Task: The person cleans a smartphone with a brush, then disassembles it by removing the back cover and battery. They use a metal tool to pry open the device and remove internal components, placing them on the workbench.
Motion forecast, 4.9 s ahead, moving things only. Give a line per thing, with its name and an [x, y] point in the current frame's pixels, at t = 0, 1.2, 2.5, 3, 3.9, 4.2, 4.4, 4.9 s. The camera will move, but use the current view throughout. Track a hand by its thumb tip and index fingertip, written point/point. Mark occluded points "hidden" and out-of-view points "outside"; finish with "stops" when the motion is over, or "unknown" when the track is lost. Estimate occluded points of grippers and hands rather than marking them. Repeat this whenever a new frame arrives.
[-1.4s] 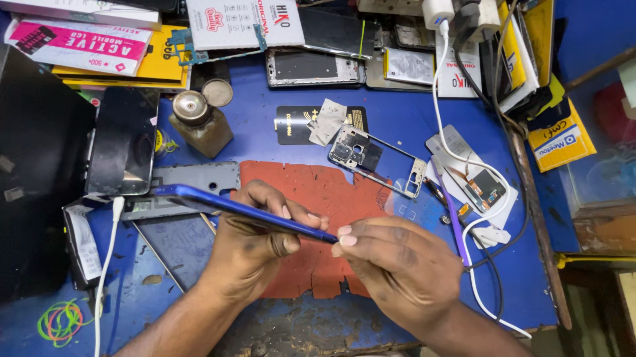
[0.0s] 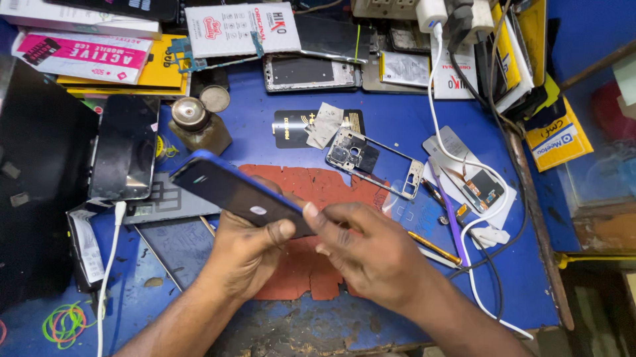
blue smartphone with Mi logo: [248, 198] [334, 207] [331, 218] [316, 233] [292, 247] [290, 251] [299, 259] [309, 272]
purple toothbrush: [448, 210] [448, 210] [448, 210] [448, 210] [448, 210] [446, 192] [444, 184] [395, 187]
left hand: [293, 225]/[280, 202] [300, 230]/[300, 210] [286, 221]/[300, 204] [301, 212]/[308, 169] [296, 221]/[304, 186] [296, 220]/[303, 194] [309, 229]/[317, 207] [328, 241]/[338, 224]
right hand: [321, 248]/[305, 209] [372, 213]/[383, 182] [375, 234]/[360, 209] [341, 265]/[338, 247] [312, 288]/[308, 267] [433, 202]/[438, 187] [444, 200]/[451, 172] [389, 204]/[373, 184]

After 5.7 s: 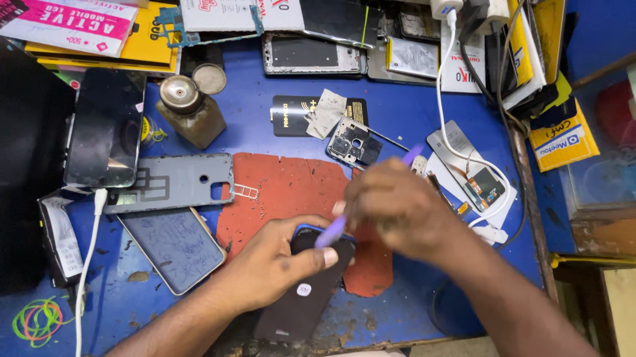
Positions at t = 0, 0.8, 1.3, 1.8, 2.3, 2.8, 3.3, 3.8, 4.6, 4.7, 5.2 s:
blue smartphone with Mi logo: [306, 284] [309, 283] [312, 288] [309, 289] [308, 288] [312, 282] [316, 284] [312, 264] [308, 268] [315, 273] [312, 274]
purple toothbrush: [370, 196] [389, 195] [371, 189] [401, 154] [396, 168] [368, 184] [381, 193] [398, 212] [368, 219] [366, 224] [362, 225]
left hand: [330, 257]/[341, 243] [335, 260]/[349, 241] [334, 257]/[342, 242] [333, 266]/[349, 250] [337, 264]/[346, 249] [333, 260]/[347, 233] [335, 253]/[345, 226] [321, 237]/[333, 204] [324, 241]/[334, 210] [329, 243]/[338, 217] [328, 245]/[339, 216]
right hand: [358, 220]/[354, 223] [369, 220]/[358, 222] [354, 217]/[366, 217] [371, 176]/[360, 186] [368, 192]/[361, 196] [357, 208]/[351, 210] [374, 205]/[366, 211] [390, 211]/[393, 196] [353, 234]/[342, 211] [347, 239]/[339, 215] [340, 238]/[335, 220]

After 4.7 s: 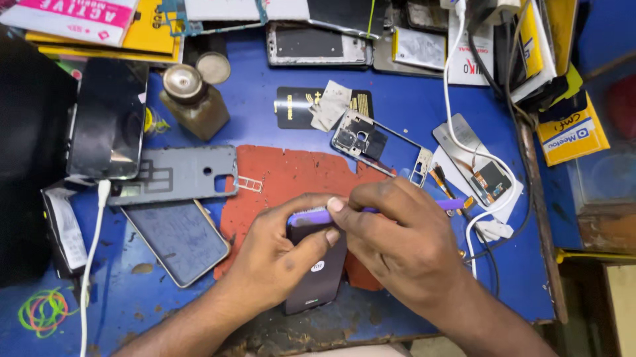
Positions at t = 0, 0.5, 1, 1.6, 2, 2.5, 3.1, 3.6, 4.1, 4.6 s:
blue smartphone with Mi logo: [317, 264] [314, 265] [312, 264] [309, 264] [300, 257] [298, 257] [298, 259] [307, 266] [305, 270] [307, 279]
purple toothbrush: [378, 210] [374, 213] [382, 208] [374, 211] [391, 201] [388, 201] [386, 201] [375, 211] [414, 187] [377, 175]
left hand: [331, 234]/[341, 208] [331, 236]/[342, 207] [326, 238]/[333, 207] [327, 236]/[337, 205] [319, 232]/[330, 204] [318, 230]/[332, 202] [318, 231]/[330, 202] [332, 236]/[341, 209] [324, 247]/[339, 221] [330, 255]/[343, 228]
right hand: [350, 230]/[343, 205] [343, 229]/[339, 210] [354, 227]/[346, 201] [342, 231]/[336, 208] [357, 216]/[349, 196] [353, 217]/[343, 197] [350, 218]/[342, 197] [346, 229]/[340, 211] [393, 203]/[384, 189] [350, 207]/[358, 208]

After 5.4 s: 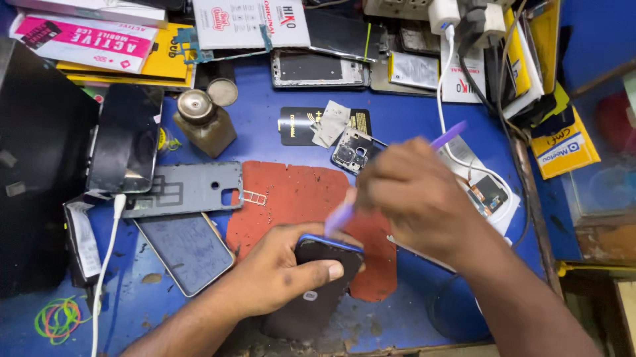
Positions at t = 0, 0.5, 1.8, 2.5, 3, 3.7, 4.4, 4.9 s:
blue smartphone with Mi logo: [312, 291] [309, 283] [312, 244] [349, 270] [358, 241] [336, 260] stops
purple toothbrush: [396, 177] [395, 196] [468, 238] stops
left hand: [336, 273]/[349, 253] [337, 265]/[348, 239] [311, 224]/[284, 169] [238, 174]/[262, 148] [332, 251]/[322, 210] [324, 257]/[319, 239] [325, 259]/[321, 237] [327, 263]/[324, 244]
right hand: [365, 207]/[370, 214] [364, 221]/[367, 220] [334, 287]/[325, 246] [387, 311]/[376, 257] [380, 284]/[382, 231] [359, 285]/[365, 258] [353, 286]/[359, 247] [355, 290]/[355, 240]

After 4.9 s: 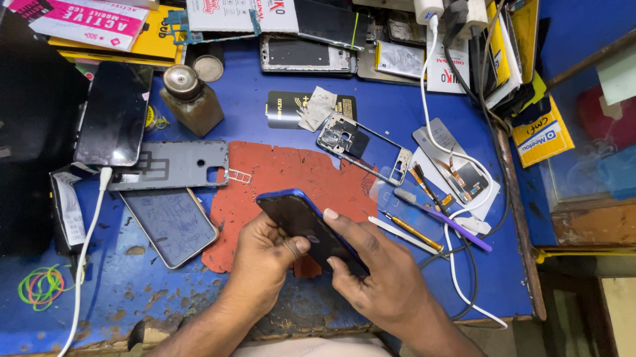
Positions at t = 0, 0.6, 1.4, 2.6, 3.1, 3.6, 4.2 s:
blue smartphone with Mi logo: [313, 234] [318, 216] [318, 236] [331, 264] [314, 230] [299, 197] [389, 72]
left hand: [309, 242]/[307, 224] [319, 232]/[316, 193] [279, 210]/[286, 175] [307, 244]/[319, 225] [282, 238]/[284, 217] [268, 202]/[279, 178] [290, 249]/[299, 214]
right hand: [333, 264]/[332, 213] [342, 248]/[342, 202] [349, 252]/[332, 218] [316, 296]/[324, 270] [358, 242]/[370, 197] [322, 231]/[325, 160] [372, 99]/[414, 69]

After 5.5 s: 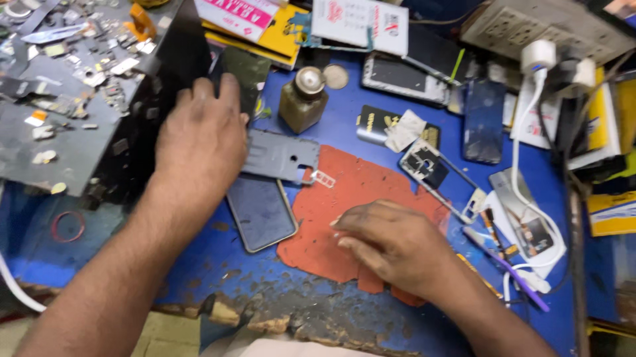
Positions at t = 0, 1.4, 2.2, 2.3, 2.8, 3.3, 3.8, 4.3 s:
black smartphone with small sticker: [224, 99] [241, 97] [308, 235] [308, 235] [310, 234] [310, 221] [304, 208] [301, 213]
white charging cable: hidden [170, 270] [169, 333] [132, 326] [125, 326] [125, 322] stops
left hand: [247, 118]/[224, 78] [245, 114]/[222, 70] [300, 244]/[313, 197] [300, 244]/[313, 198] [305, 245]/[316, 199] [307, 236]/[306, 190] [299, 223]/[294, 182] [255, 204]/[312, 211]
right hand: [344, 246]/[339, 231] [363, 236]/[354, 222] [336, 245]/[335, 245] [335, 245]/[335, 245] [338, 246]/[337, 245] [349, 245]/[339, 230] [309, 253]/[308, 232] [301, 256]/[301, 226]

